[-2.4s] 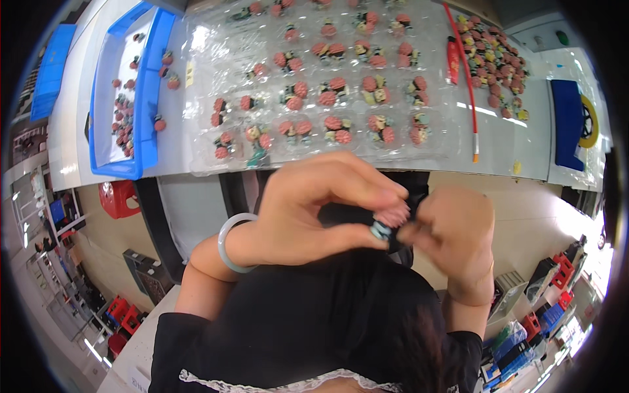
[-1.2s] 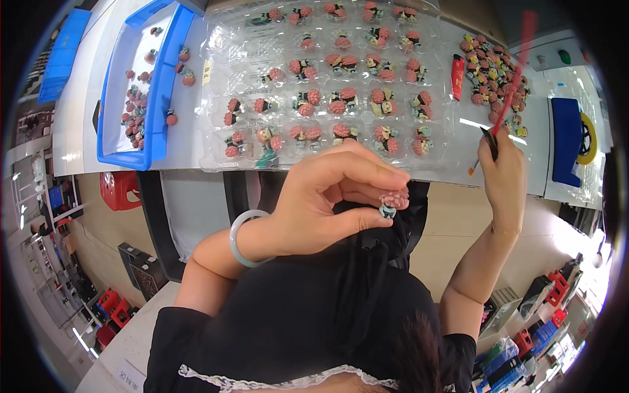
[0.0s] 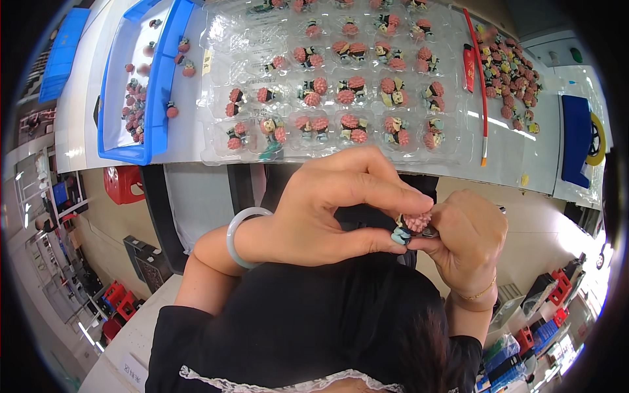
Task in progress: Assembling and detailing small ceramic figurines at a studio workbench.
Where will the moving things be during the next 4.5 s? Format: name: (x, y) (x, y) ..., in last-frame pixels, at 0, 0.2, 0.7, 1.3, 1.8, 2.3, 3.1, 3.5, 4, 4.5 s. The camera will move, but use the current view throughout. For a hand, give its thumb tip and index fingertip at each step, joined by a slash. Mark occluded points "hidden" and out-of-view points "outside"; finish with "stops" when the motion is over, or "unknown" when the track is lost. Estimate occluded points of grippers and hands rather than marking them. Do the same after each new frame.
pink-haired figurine: (412, 225) (412, 226) (413, 230) (412, 228) (410, 229) (411, 234) (409, 232) (406, 229) (373, 182) (379, 178)
metal tweezers: (429, 233) (428, 234) (429, 238) (427, 237) (434, 244) (431, 243) (424, 241) (422, 238) (521, 198) (589, 207)
left hand: (393, 253)/(416, 210) (391, 255)/(415, 208) (391, 257)/(418, 212) (391, 257)/(414, 207) (394, 258)/(412, 212) (395, 256)/(410, 221) (390, 255)/(411, 220) (387, 246)/(410, 215) (367, 216)/(373, 162) (379, 213)/(373, 154)
right hand: (403, 240)/(443, 234) (400, 242)/(443, 235) (396, 244)/(435, 233) (396, 244)/(434, 232) (397, 251)/(437, 237) (399, 248)/(439, 240) (402, 246)/(439, 243) (402, 243)/(437, 241) (507, 180)/(511, 179) (594, 190)/(592, 188)

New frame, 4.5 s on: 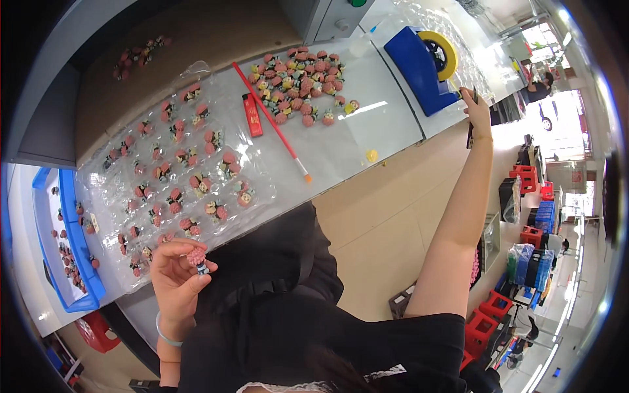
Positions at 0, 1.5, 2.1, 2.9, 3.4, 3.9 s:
pink-haired figurine: (198, 259) (205, 256) (233, 243) (245, 250) (252, 282) hidden
metal tweezers: (473, 108) (466, 106) (326, 203) (264, 217) (281, 273) (330, 112)
left hand: (209, 281)/(187, 247) (214, 278)/(194, 244) (240, 258)/(229, 231) (238, 268)/(239, 242) (251, 295)/(244, 247) (219, 259)/(228, 228)
right hand: (466, 91)/(465, 91) (453, 103)/(455, 99) (300, 212)/(296, 172) (248, 263)/(237, 208) (261, 296)/(240, 267) (313, 126)/(319, 112)

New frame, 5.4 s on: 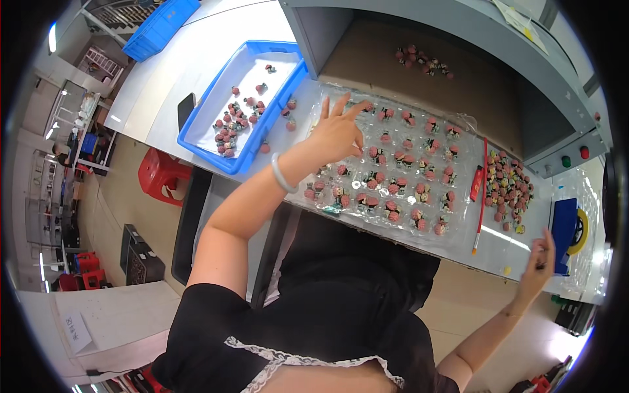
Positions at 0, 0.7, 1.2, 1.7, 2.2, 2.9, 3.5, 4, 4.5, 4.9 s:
pink-haired figurine: (356, 149) (401, 211) (417, 229) (414, 233) (420, 240) (419, 238) (419, 244) (416, 252) stops
metal tweezers: (542, 257) (451, 255) (445, 256) (457, 262) (458, 263) (457, 259) (431, 264) (428, 274) stops
left hand: (354, 152)/(355, 148) (391, 233)/(408, 202) (407, 237)/(419, 221) (407, 253)/(418, 221) (408, 257)/(425, 228) (411, 259)/(425, 226) (405, 266)/(425, 231) (404, 277)/(423, 239) stops
right hand: (539, 244)/(548, 229) (419, 243)/(424, 237) (414, 246)/(421, 239) (424, 255)/(434, 251) (426, 257)/(435, 252) (421, 251)/(433, 247) (419, 267)/(434, 258) (416, 276)/(438, 272) stops

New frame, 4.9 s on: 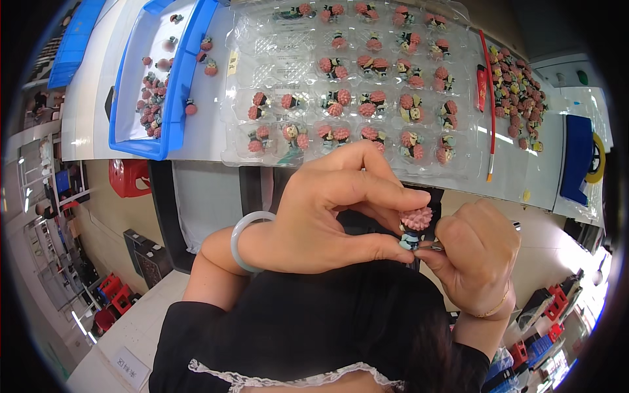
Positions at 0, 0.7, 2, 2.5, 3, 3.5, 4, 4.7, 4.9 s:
pink-haired figurine: (414, 226) (417, 229) hidden (417, 242) (415, 243) (415, 241) (413, 238) (414, 242) (413, 245)
metal tweezers: (434, 248) (438, 255) (433, 261) (433, 260) (437, 259) (435, 255) (434, 256) (436, 259) (436, 260)
right hand: (415, 251)/(449, 243) (414, 252)/(446, 240) (406, 261)/(439, 247) (405, 261)/(441, 245) (405, 262)/(440, 245) (402, 266)/(437, 244) stops

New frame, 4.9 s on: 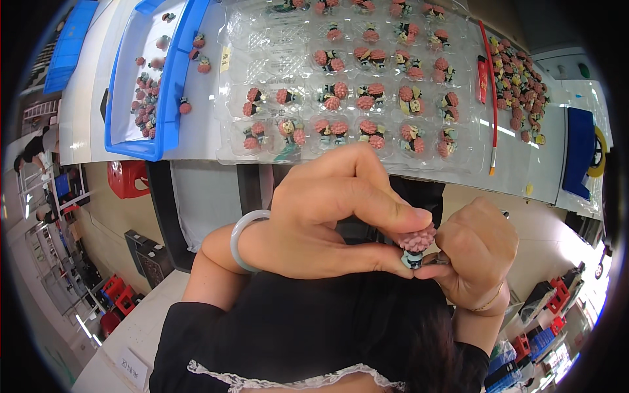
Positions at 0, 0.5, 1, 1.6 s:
pink-haired figurine: (416, 246) (417, 252) (418, 258) (417, 258)
right hand: (404, 268)/(443, 246) (405, 274)/(448, 256) (403, 277)/(447, 260) (401, 285)/(446, 254)

